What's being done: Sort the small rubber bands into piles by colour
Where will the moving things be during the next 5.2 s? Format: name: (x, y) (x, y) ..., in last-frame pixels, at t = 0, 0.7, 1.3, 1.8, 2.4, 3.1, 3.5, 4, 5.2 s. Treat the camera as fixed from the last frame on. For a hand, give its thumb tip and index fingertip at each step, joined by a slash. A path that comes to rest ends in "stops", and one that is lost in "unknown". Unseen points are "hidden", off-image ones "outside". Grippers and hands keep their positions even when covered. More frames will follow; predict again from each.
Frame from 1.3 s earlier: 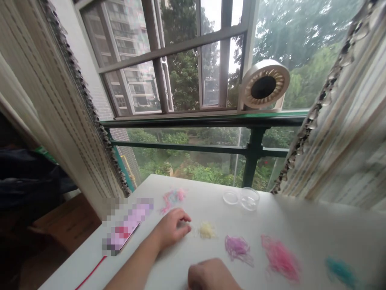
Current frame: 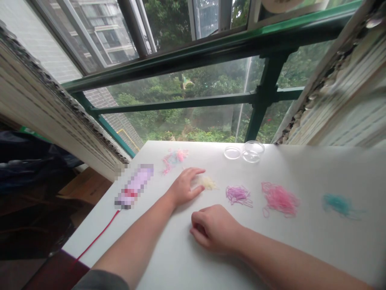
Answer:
left hand: (204, 189)/(208, 173) (220, 189)/(219, 185) (213, 188)/(213, 188) (204, 181)/(207, 179) (194, 188)/(196, 184) (191, 188)/(196, 186) (195, 187)/(198, 185) (196, 186)/(199, 183) (209, 189)/(213, 185)

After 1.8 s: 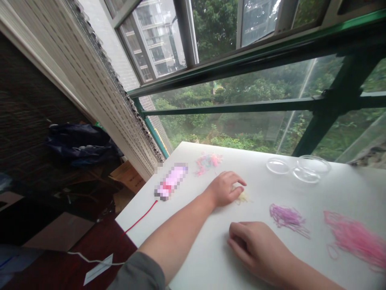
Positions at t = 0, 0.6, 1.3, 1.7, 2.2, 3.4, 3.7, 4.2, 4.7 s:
left hand: (242, 189)/(246, 187) (230, 194)/(232, 191) (227, 193)/(231, 192) (231, 193)/(234, 191) (233, 193)/(236, 190) (248, 200)/(253, 196) (246, 198)/(249, 193) (245, 196)/(248, 190) outside/(346, 269)
right hand: (233, 240)/(240, 250) (234, 241)/(238, 248) (233, 241)/(241, 249) (233, 240)/(241, 249) (235, 242)/(239, 246) (230, 240)/(235, 242) (238, 250)/(243, 250) outside outside

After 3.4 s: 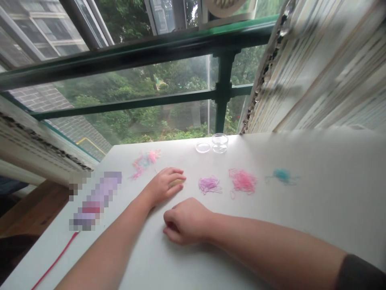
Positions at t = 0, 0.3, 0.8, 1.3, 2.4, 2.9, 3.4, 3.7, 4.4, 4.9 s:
left hand: (182, 186)/(186, 180) (180, 185)/(183, 179) (178, 184)/(182, 177) (235, 232)/(235, 206) (260, 219)/(243, 191) (250, 220)/(248, 199) (245, 214)/(246, 199) (246, 213)/(246, 199) (209, 180)/(210, 177) (200, 95)/(209, 94)
right hand: (169, 231)/(175, 229) (175, 236)/(180, 233) (273, 173)/(266, 171) (263, 172)/(258, 173) unknown

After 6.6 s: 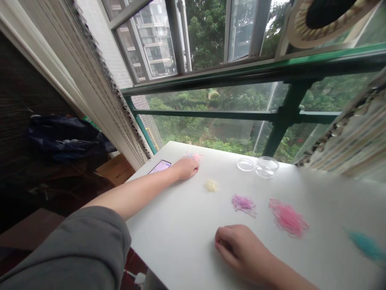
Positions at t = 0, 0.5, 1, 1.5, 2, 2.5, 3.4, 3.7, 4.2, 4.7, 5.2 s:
single pale pink rubber band: (198, 168) (234, 206) (237, 229) (240, 231) (239, 230) (240, 232) (238, 231) (239, 234) (235, 227) (237, 239) (237, 239)
left hand: (196, 171)/(195, 172) (231, 206)/(232, 206) (236, 231)/(234, 227) (237, 236)/(237, 225) (235, 230)/(236, 231) (236, 232)/(238, 234) (233, 229)/(234, 230) (233, 230)/(233, 231) (227, 220)/(227, 223) (232, 236)/(233, 236) (230, 236)/(232, 237)
right hand: (222, 246)/(220, 253) (235, 243)/(233, 242) (243, 231)/(242, 232) (244, 233)/(244, 235) (245, 234)/(244, 235) (244, 237)/(244, 239) (244, 235)/(245, 240) (242, 241)/(244, 239) (244, 238)/(247, 241) (243, 245)/(247, 249) (243, 251)/(252, 254)

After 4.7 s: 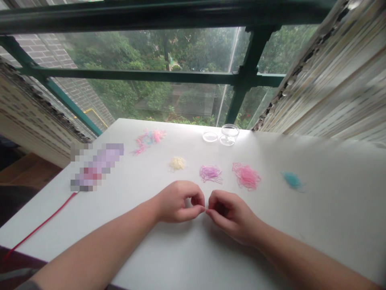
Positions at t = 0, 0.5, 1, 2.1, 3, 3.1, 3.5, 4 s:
right hand: (211, 214)/(216, 216) (212, 219)/(220, 219) (214, 218)/(223, 220) (213, 211)/(214, 210) (213, 211)/(214, 210) (213, 212)/(214, 210) (214, 211)/(215, 212) (212, 213)/(211, 212)

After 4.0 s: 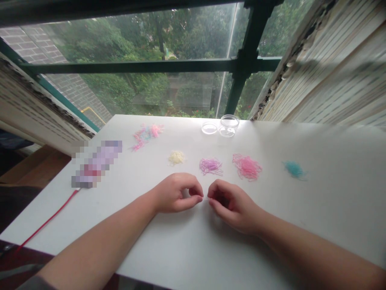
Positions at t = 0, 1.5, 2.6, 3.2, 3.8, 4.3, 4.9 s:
single pale pink rubber band: (206, 198) (207, 201) (205, 200) (205, 191) (228, 175) (243, 158) hidden
left hand: (199, 199)/(201, 199) (203, 206)/(205, 203) (196, 201)/(198, 201) (196, 192)/(196, 194) (222, 175)/(223, 176) (240, 156)/(241, 158) (215, 153)/(215, 154)
right hand: (213, 205)/(212, 204) (209, 203)/(212, 208) (213, 205)/(214, 205) (214, 201)/(214, 197) (209, 214)/(224, 217) (209, 220)/(215, 224) (210, 219)/(217, 224)

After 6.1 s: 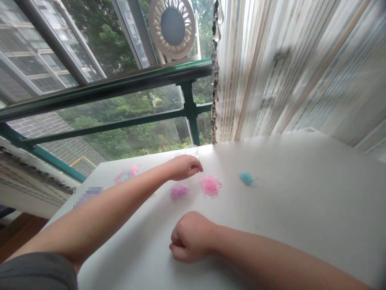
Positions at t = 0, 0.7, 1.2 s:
left hand: (197, 170)/(202, 173) (148, 179)/(148, 181) (189, 190)/(191, 193)

